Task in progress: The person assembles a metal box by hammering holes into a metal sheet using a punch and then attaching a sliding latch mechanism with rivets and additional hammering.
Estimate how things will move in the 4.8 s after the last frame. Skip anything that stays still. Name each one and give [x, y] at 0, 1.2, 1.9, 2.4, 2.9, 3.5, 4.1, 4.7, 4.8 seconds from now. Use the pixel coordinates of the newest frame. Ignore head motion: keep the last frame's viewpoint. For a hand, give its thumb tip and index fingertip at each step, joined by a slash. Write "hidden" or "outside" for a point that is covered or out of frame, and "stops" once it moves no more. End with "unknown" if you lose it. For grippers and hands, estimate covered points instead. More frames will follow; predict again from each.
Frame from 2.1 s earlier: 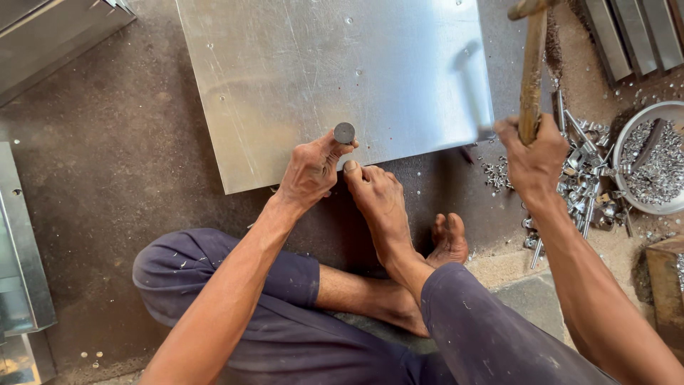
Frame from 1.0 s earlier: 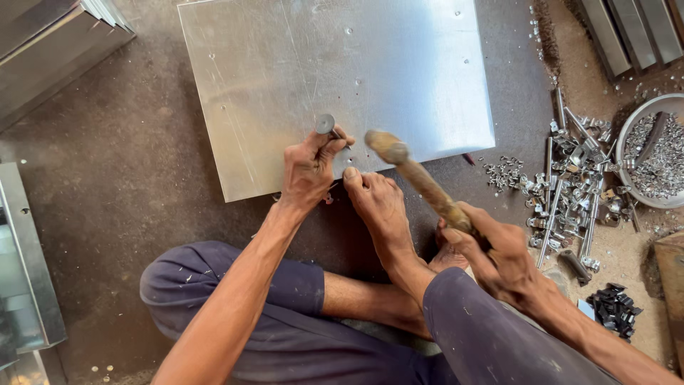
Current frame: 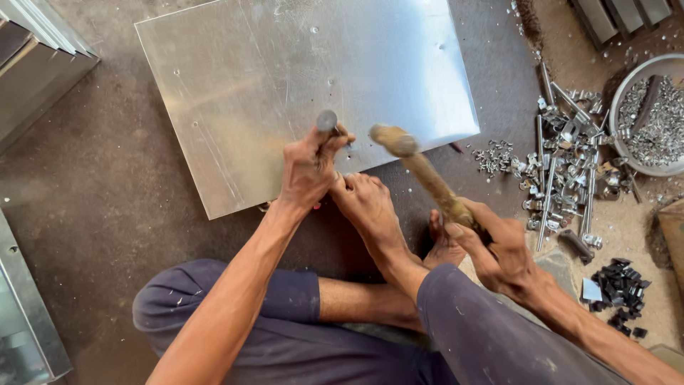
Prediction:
shiny sheet-metal tray panel: [310, 80] [310, 80] [310, 80] [302, 99] [281, 95] stops
round-headed metal punch: [333, 127] [404, 105] [407, 107] [135, 173] [225, 91] [252, 91] [260, 87] [293, 72] [298, 73]
wooden-handled hammer: [432, 182] [483, 154] [476, 154] [482, 65] [288, 152] [268, 117] [287, 124] [314, 106] [337, 112]
left hand: [348, 132]/[348, 121] [376, 133]/[379, 120] [369, 129]/[372, 112] [168, 167]/[169, 166] [294, 98]/[295, 89] [301, 99]/[299, 89] [301, 93]/[302, 84] [325, 89]/[324, 73] [326, 88]/[323, 81]
right hand: [457, 224]/[453, 199] [477, 219]/[477, 192] [466, 203]/[464, 199] [465, 128]/[487, 121] [388, 183]/[390, 154] [403, 165]/[402, 142] [397, 177]/[397, 147] [415, 166]/[411, 140] [420, 166]/[416, 141]

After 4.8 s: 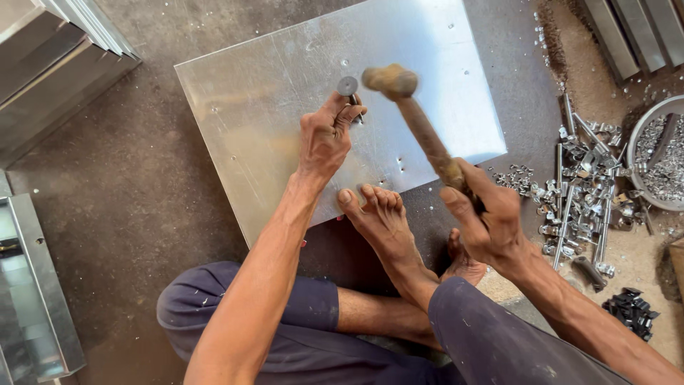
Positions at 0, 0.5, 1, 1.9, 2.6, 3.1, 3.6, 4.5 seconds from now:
round-headed metal punch: [353, 96] [324, 250] [369, 295] stops
wooden-handled hammer: [431, 141] [466, 232] [474, 278] stops
sliding latch bolt: [276, 254] [276, 254] [276, 254] [303, 257] [265, 247] stops
small latch bracket with ring: hidden hidden hidden hidden [343, 213] [352, 210] [376, 216] [369, 143]
left hand: [356, 107]/[353, 100] [326, 264]/[315, 246] [307, 248]/[274, 213] [294, 263]/[291, 244] [349, 233]/[349, 218] [359, 230]/[355, 213] [374, 236]/[371, 220] [361, 149]/[363, 134]
right hand: [446, 187]/[442, 162] [501, 249]/[508, 225] [486, 183]/[482, 172] [493, 164]/[494, 155] [387, 220]/[385, 214] [366, 219]/[366, 214] [387, 213]/[382, 205] [387, 138]/[378, 135]

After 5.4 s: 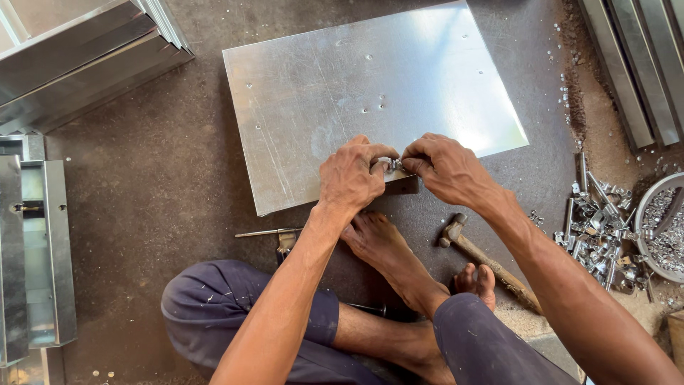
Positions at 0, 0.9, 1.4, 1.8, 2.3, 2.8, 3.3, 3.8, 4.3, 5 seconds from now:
shiny sheet-metal tray panel: [370, 103] [361, 88] [464, 20] [366, 112] [339, 80] [345, 70] [343, 81] [367, 112] [370, 100] [367, 105]
wooden-handled hammer: [486, 262] [486, 262] [486, 262] [486, 262] [486, 262] [486, 262] [486, 262] [486, 262] [488, 275] [442, 218]
small latch bracket with ring: [391, 165] [382, 152] hidden hidden hidden hidden hidden hidden hidden hidden
rectangular iron block: [401, 184] [401, 184] [388, 182] [378, 180] [366, 179] [384, 146] [402, 148] hidden hidden hidden
left hand: [385, 166]/[395, 157] [274, 192]/[282, 191] [426, 190]/[439, 176] [383, 175]/[384, 167] [338, 107]/[343, 113] [344, 86]/[349, 96] [356, 119]/[357, 130] [378, 192]/[377, 194] [377, 189]/[378, 186] [378, 194]/[371, 177]
right hand: [408, 163]/[409, 165] [374, 198]/[381, 158] [471, 105]/[477, 107] [416, 175]/[405, 178] [357, 198]/[382, 154] [382, 126]/[396, 111] [396, 162]/[417, 150] [466, 184]/[472, 174] [502, 298]/[515, 285] [463, 248]/[472, 263]

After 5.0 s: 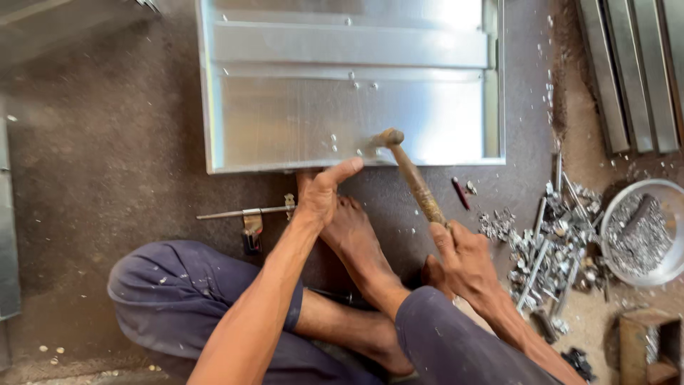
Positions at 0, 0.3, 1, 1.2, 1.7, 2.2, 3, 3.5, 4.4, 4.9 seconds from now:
shiny sheet-metal tray panel: [353, 70] [360, 59] [391, 64] [389, 42] [408, 26] [422, 47] [446, 38] stops
wooden-handled hammer: [421, 192] [428, 193] [523, 73] [500, 68] [467, 148] [466, 166] [498, 146] stops
small metal guide bracket: [471, 188] [471, 188] [471, 188] [471, 188] [471, 188] [471, 188] [501, 182] [464, 190] [443, 194] [449, 206]
left hand: [358, 167]/[352, 150] [356, 164]/[346, 142] [370, 145]/[369, 151] [382, 149]/[381, 157] [370, 150]/[354, 128] [373, 153]/[356, 128] [490, 187]/[506, 175] [454, 195]/[455, 176] [435, 203]/[439, 202] [438, 209]/[442, 202]
right hand: [441, 228]/[448, 244] [452, 237]/[457, 245] [450, 149]/[475, 138] [453, 146]/[468, 146] [459, 229]/[452, 227] [469, 226]/[478, 251] [496, 235]/[503, 228] [502, 221]/[507, 211] [449, 212]/[451, 204] [447, 214]/[449, 205]

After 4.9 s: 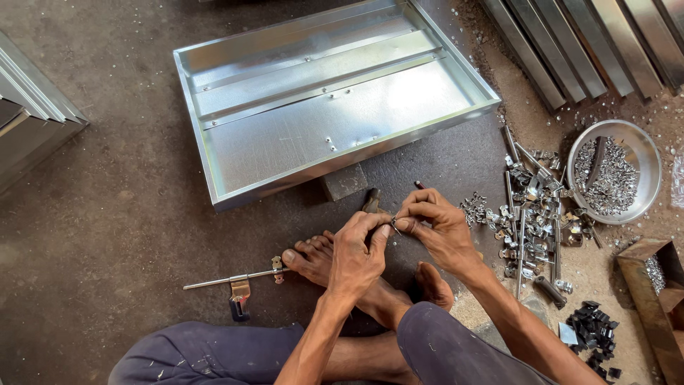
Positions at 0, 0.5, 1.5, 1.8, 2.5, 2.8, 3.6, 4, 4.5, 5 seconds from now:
shiny sheet-metal tray panel: [329, 94] [329, 94] [322, 15] [317, 20] [326, 116] [327, 108] [314, 112] [323, 118] [337, 120] [363, 99]
wooden-handled hammer: [373, 203] [373, 203] [373, 203] [373, 203] [373, 203] [373, 203] [385, 216] [421, 239] [420, 242] [398, 222]
small latch bracket with ring: hidden hidden outside [331, 32] hidden hidden hidden hidden hidden [383, 132]
small metal guide bracket: [393, 222] [384, 210] [276, 33] [286, 63] hidden hidden hidden hidden hidden hidden
left hand: [385, 228]/[387, 219] [334, 181]/[326, 160] [264, 33]/outside [274, 64]/[267, 11] [311, 191]/[308, 184] [305, 169]/[308, 166] [321, 206]/[315, 189] [332, 213]/[307, 195] [323, 221]/[323, 205] [307, 112]/[311, 118]
right hand: [397, 227]/[396, 218] [397, 208]/[387, 199] [277, 39]/[283, 25] [307, 68]/[307, 56] [351, 180]/[345, 182] [348, 164]/[342, 167] [404, 231]/[417, 209] [447, 261]/[452, 250] [440, 263]/[447, 246] [354, 198]/[355, 177]

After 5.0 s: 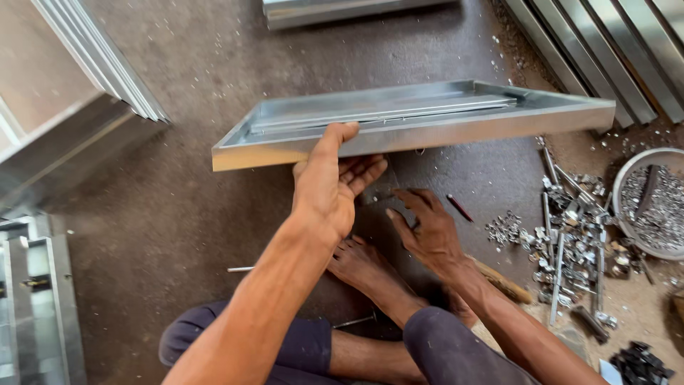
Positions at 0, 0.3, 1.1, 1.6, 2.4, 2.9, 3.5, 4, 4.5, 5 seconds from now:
shiny sheet-metal tray panel: [401, 120] [427, 68] [424, 33] [418, 33] [383, 114] [367, 143] [373, 141] [380, 142] [378, 138] [387, 141]
wooden-handled hammer: [492, 278] [492, 278] [492, 278] [492, 278] [492, 278] [492, 278] [444, 254] [438, 243] [522, 252] [456, 245]
small latch bracket with ring: [420, 151] [434, 85] [433, 17] [429, 39] hidden hidden hidden hidden hidden hidden
left hand: [351, 129]/[357, 135] [348, 53]/[354, 68] outside/[351, 25] [346, 28]/[356, 46] [367, 157]/[368, 156] [379, 230]/[377, 215] [372, 231]/[361, 213] [374, 226]/[352, 205] [371, 227]/[355, 209] [368, 225]/[361, 209]
right hand: [395, 215]/[399, 195] [393, 192]/[394, 180] [392, 57]/[404, 47] [390, 77]/[411, 55] [413, 150]/[400, 147] [425, 214]/[443, 196] [467, 272]/[478, 251] [465, 282]/[470, 289] [459, 263]/[459, 269] [472, 285]/[478, 286]

